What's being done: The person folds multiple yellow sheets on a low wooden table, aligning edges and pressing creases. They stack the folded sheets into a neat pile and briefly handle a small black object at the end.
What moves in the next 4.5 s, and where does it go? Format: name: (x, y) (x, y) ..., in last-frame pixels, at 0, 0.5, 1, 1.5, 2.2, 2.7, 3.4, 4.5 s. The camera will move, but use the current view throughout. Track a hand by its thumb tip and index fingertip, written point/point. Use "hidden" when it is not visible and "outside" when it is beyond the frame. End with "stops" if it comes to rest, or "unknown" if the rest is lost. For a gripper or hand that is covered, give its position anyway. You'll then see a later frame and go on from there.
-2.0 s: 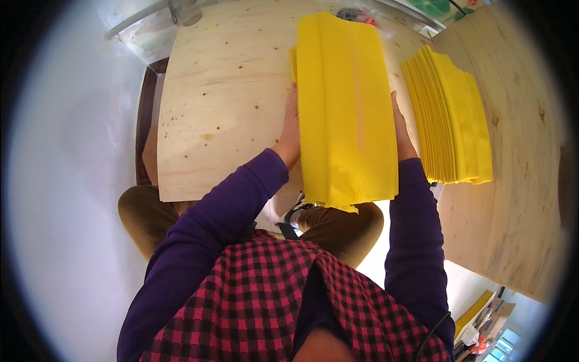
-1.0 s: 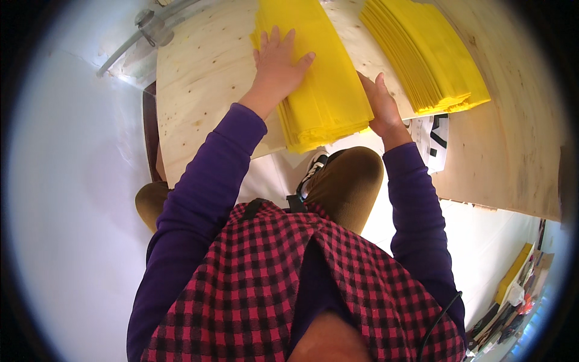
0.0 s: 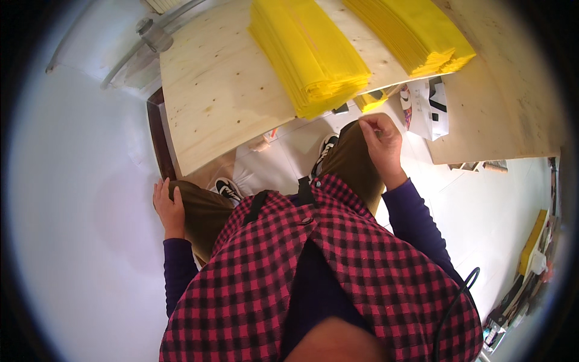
left hand: (175, 189)/(167, 179) (260, 83)/(268, 61) (314, 80)/(324, 67) (319, 83)/(325, 68) (324, 74)/(333, 61) (330, 74)/(343, 60) (334, 80)/(346, 59) (336, 87)/(345, 59)
right hand: (363, 123)/(364, 121) (323, 96)/(333, 87) (328, 93)/(330, 90) (330, 99)/(334, 92) (333, 91)/(328, 97) (323, 88)/(320, 101) (320, 95)/(318, 105) (318, 97)/(312, 106)

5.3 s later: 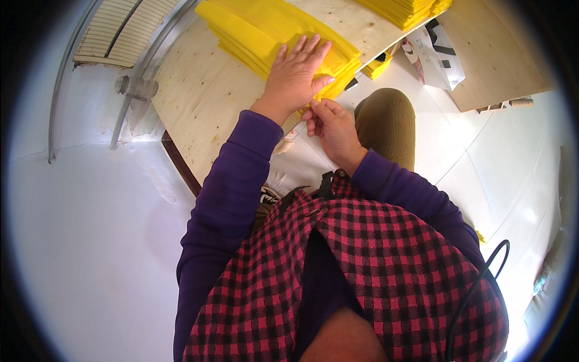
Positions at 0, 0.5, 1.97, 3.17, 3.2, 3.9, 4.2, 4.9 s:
small yellow scraps: (315, 101) (310, 109) (337, 107) hidden hidden hidden hidden hidden
right hand: (314, 100)/(311, 109) (307, 107)/(307, 116) (332, 116)/(325, 111) (335, 89)/(335, 97) (339, 88)/(338, 96) (326, 91)/(325, 97) (331, 99)/(331, 104) (323, 136)/(332, 138)

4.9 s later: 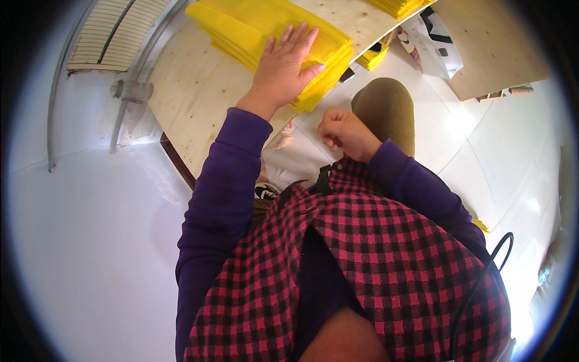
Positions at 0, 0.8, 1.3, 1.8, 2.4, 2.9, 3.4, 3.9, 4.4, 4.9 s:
left hand: (322, 65)/(315, 29) (197, 194)/(178, 182) (218, 210)/(211, 200) (239, 216)/(240, 207) (238, 246)/(244, 238) (254, 253)/(255, 251) (259, 228)/(267, 229) (316, 192)/(319, 199) (363, 18)/(367, 31) (402, 83)/(400, 90)
right hand: (319, 129)/(328, 131) (310, 125)/(317, 123) (373, 111)/(372, 98) (395, 129)/(388, 115) (423, 147)/(411, 137) (397, 177)/(395, 174) (384, 182)/(386, 180) (391, 163)/(390, 162) (378, 162)/(376, 164) (412, 163)/(412, 164)

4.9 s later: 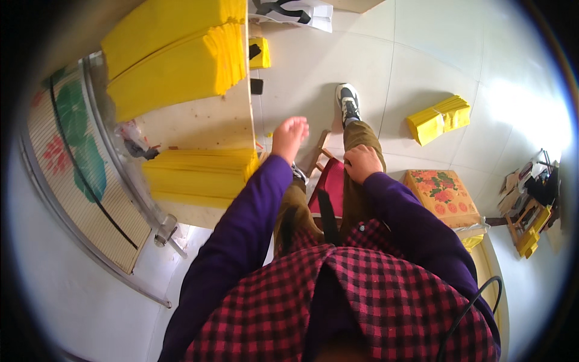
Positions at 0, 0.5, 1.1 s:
small black object: (254, 52) (245, 53) (268, 52)
left hand: (300, 123)/(303, 122) (262, 55)/(247, 51) (272, 59)/(260, 54)
right hand: (346, 164)/(347, 160) (367, 171)/(366, 165) (368, 169)/(367, 164)

